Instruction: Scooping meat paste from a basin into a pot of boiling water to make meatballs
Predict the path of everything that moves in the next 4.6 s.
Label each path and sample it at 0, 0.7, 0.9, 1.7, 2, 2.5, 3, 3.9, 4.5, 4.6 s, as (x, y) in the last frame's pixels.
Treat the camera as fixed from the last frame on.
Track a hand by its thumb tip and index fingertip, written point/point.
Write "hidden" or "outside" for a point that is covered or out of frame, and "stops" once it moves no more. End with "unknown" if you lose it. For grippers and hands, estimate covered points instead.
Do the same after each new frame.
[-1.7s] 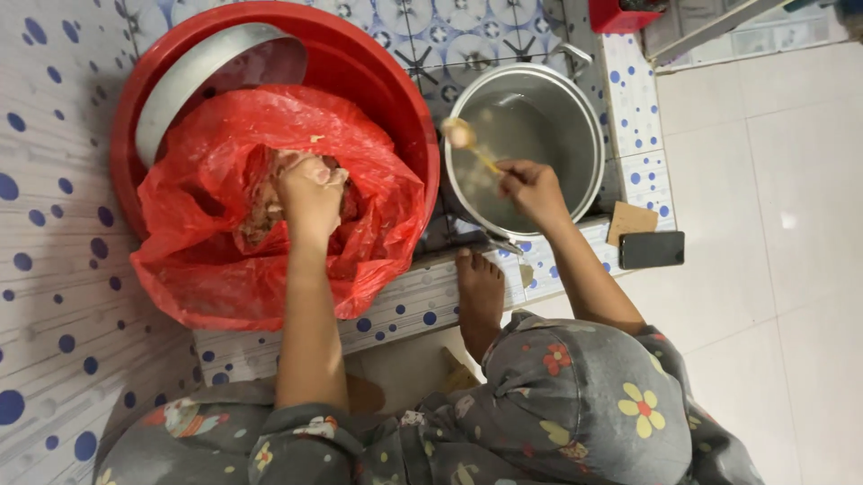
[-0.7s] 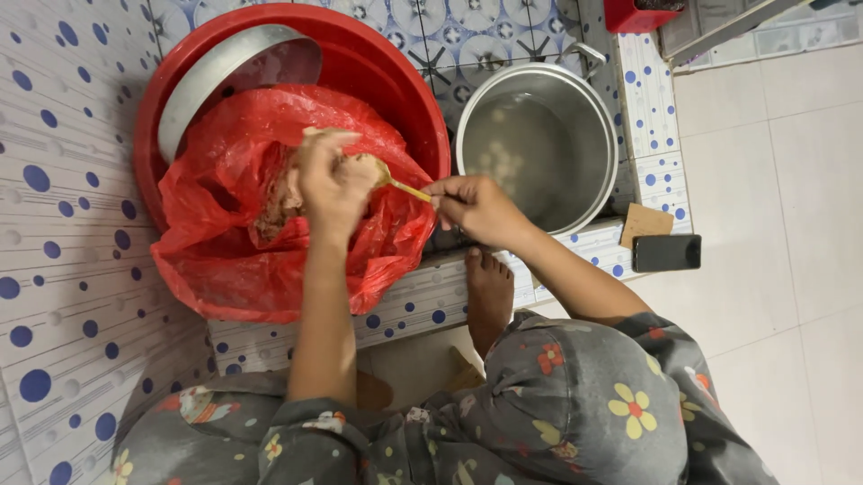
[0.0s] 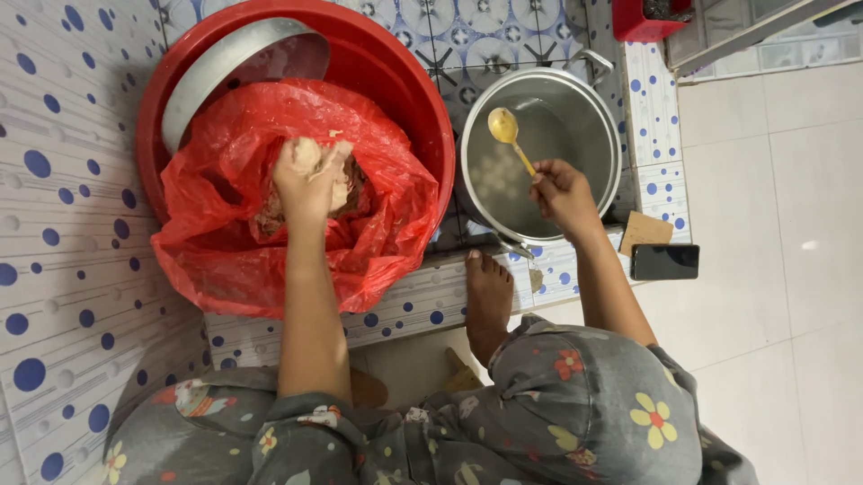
gold spoon: (515, 145) (480, 152) (480, 153) (419, 143) (373, 158) (393, 187) (516, 178) (419, 199) (503, 191) (504, 190)
handful of meat paste: (321, 168) (334, 166) (338, 168) (344, 178) (350, 189) (333, 172) (333, 170) (364, 158) (325, 172) (328, 167)
pale meatball: hidden hidden hidden (341, 163) (337, 165) (362, 171) (500, 169) hidden hidden hidden
left hand: (345, 151)/(322, 148) (371, 156)/(349, 153) (369, 148)/(352, 149) (389, 163)/(364, 151) (390, 170)/(368, 159) (356, 181)/(357, 177) (349, 164)/(343, 172) (409, 164)/(393, 153) (356, 152)/(323, 173) (349, 136)/(321, 160)
right hand: (536, 176)/(532, 167) (504, 183)/(498, 175) (505, 184)/(499, 176) (466, 188)/(450, 173) (433, 196)/(416, 178) (431, 204)/(419, 195) (534, 195)/(527, 188) (451, 208)/(439, 207) (524, 200)/(517, 196) (528, 201)/(520, 196)

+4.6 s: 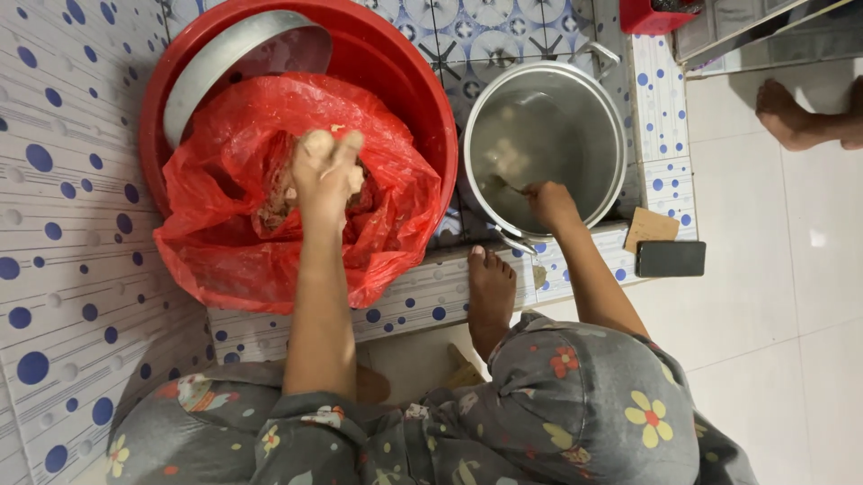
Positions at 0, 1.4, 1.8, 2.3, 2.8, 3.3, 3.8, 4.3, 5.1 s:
gold spoon: (508, 186) (483, 134) (412, 139) (380, 172) (468, 160) (518, 156) (423, 192) (599, 143) (628, 229)
handful of meat paste: (330, 160) (347, 164) (353, 176) (362, 187) (342, 172) (345, 172) (377, 158) (331, 161) (349, 164)
pale meatball: hidden (330, 141) (341, 157) (351, 161) (440, 136) hidden hidden hidden hidden
left hand: (352, 129)/(323, 153) (376, 142)/(353, 147) (390, 154)/(368, 140) (380, 176)/(371, 161) (362, 168)/(354, 169) (363, 155)/(351, 164) (406, 161)/(402, 152) (334, 129)/(325, 149) (371, 141)/(355, 172)
right hand: (532, 197)/(524, 191) (514, 167)/(506, 156) (458, 184)/(440, 166) (422, 199)/(396, 183) (503, 184)/(492, 170) (535, 181)/(530, 176) (455, 205)/(444, 205) (620, 181)/(604, 191) (649, 258)/(650, 240)

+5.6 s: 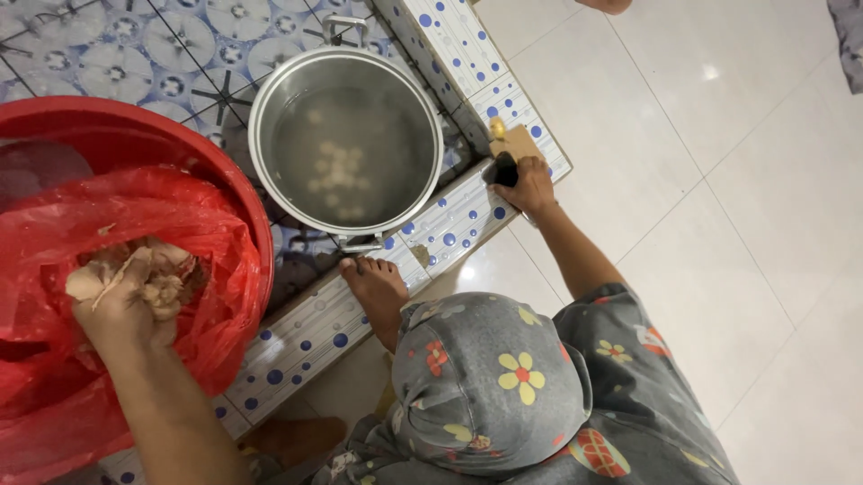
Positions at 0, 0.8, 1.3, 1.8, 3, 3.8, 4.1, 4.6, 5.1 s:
gold spoon: (500, 136) (533, 147) (456, 84) (278, 165) (84, 276) (165, 247) (322, 163) (306, 144) (195, 281)
brown cardboard piece: (519, 145) (532, 158) stops
handful of meat paste: (131, 286) (121, 296) (102, 296) (108, 300) (133, 290) (139, 268) (128, 272) (111, 288) (117, 277)
pale meatball: hidden hidden hidden hidden (116, 277) (126, 246) (295, 158) hidden hidden
left hand: (147, 253)/(141, 278) (138, 263)/(137, 294) (2, 305)/(93, 305) (132, 268)/(124, 281) (149, 254)/(131, 259) (150, 261)/(152, 261) (149, 263)/(144, 269) (127, 251)/(118, 279) (157, 258)/(131, 258)
right hand: (492, 188)/(518, 165) (498, 198)/(527, 184) (475, 127)/(458, 132) (317, 208)/(318, 214) (173, 285)/(145, 267) (217, 247)/(211, 242) (349, 173)/(347, 175) (340, 165)/(333, 162) (228, 270)/(220, 275)

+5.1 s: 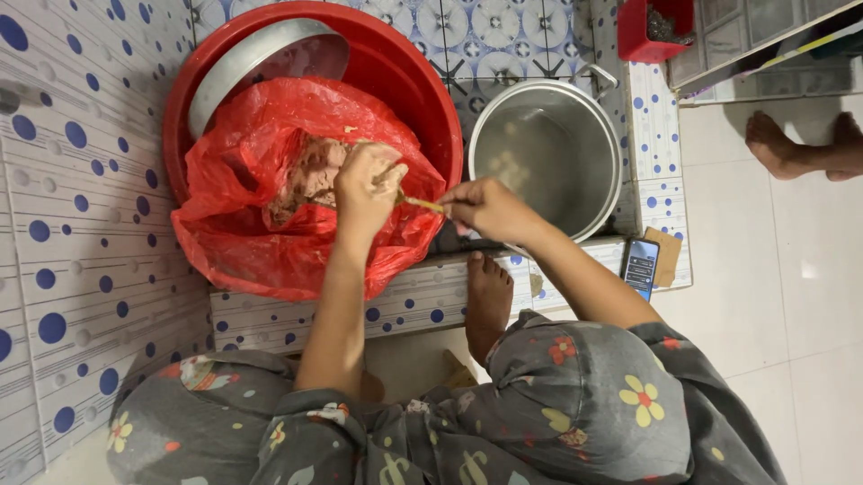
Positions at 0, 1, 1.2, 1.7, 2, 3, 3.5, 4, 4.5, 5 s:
gold spoon: (418, 202) (423, 193) (423, 190) (422, 188) (422, 189) (392, 162) (451, 171) (519, 183) (522, 185) (536, 184)
handful of meat paste: (375, 167) (326, 160) (329, 158) (334, 159) (337, 168) (370, 186) (359, 180) (338, 174) (343, 175) (334, 163)
pale meatball: hidden hidden hidden hidden (332, 156) (365, 168) (429, 154) hidden hidden hidden
left hand: (407, 169)/(396, 159) (310, 127)/(334, 153) (363, 136)/(351, 142) (352, 134)/(349, 155) (366, 147)/(348, 160) (401, 167)/(383, 173) (374, 184)/(373, 181) (358, 178)/(348, 176) (375, 189)/(359, 182) (352, 176)/(350, 153)
right hand: (449, 208)/(437, 208) (461, 214)/(450, 211) (461, 212)/(448, 209) (461, 214)/(448, 209) (461, 214)/(448, 209) (443, 199)/(426, 183) (488, 197)/(475, 190) (537, 202)/(531, 196) (542, 202)/(536, 197) (552, 205)/(550, 203)

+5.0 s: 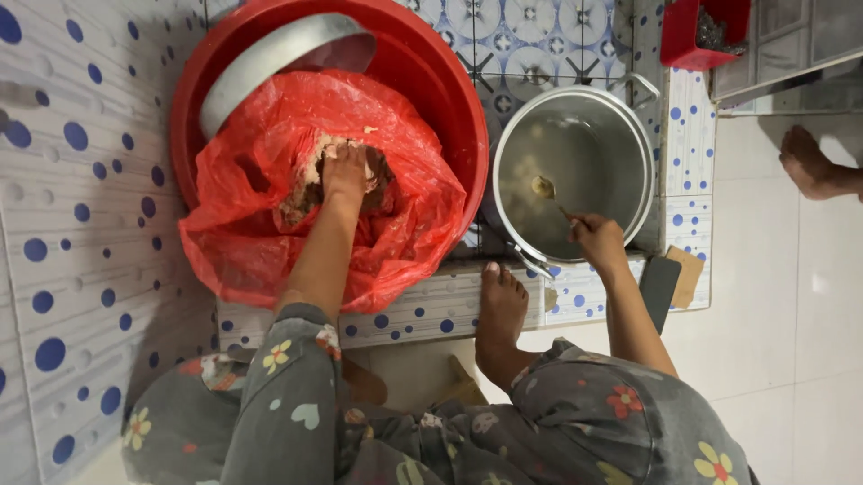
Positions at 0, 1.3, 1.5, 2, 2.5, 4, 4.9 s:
gold spoon: (556, 201) (543, 181) (546, 172) (554, 178) (563, 168) (545, 175) (438, 159)
handful of meat paste: (344, 159) (355, 168) (362, 170) (354, 170) (352, 170) (368, 179) (381, 183)
left hand: (362, 174)/(361, 149) (380, 160)/(364, 171) (371, 153)/(363, 149) (355, 147)/(335, 123) (366, 152)/(342, 131) (385, 166)/(380, 167) (410, 165)/(391, 142)
right hand: (570, 225)/(568, 222) (563, 208)/(558, 202) (568, 199)/(564, 192) (575, 208)/(569, 199) (582, 203)/(578, 192) (567, 205)/(563, 196) (485, 206)/(464, 185)

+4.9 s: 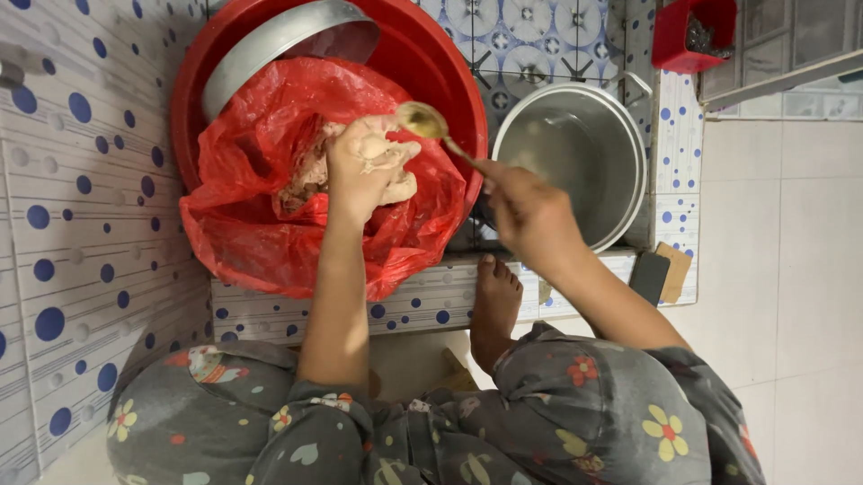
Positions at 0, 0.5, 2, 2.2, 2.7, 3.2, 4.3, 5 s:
gold spoon: (445, 139) (410, 160) (453, 184) (445, 180) (443, 184) (454, 165) (463, 161) (413, 139)
handful of meat paste: (386, 166) (389, 176) (400, 171) (401, 153) (357, 156) (369, 164) (373, 159) (386, 178)
pale meatball: hidden hidden hidden hidden hidden hidden (365, 134) (374, 150)
left hand: (415, 149)/(397, 125) (411, 158)/(403, 152) (368, 114)/(375, 148) (421, 148)/(405, 115) (371, 141)/(351, 144) (381, 140)/(377, 131) (424, 147)/(391, 140) (426, 157)/(405, 161)
right hand: (490, 187)/(470, 164) (448, 200)/(434, 181) (484, 207)/(475, 196) (469, 200)/(459, 190) (475, 206)/(465, 195) (485, 193)/(477, 180) (493, 190)/(484, 178) (473, 175)/(454, 160)

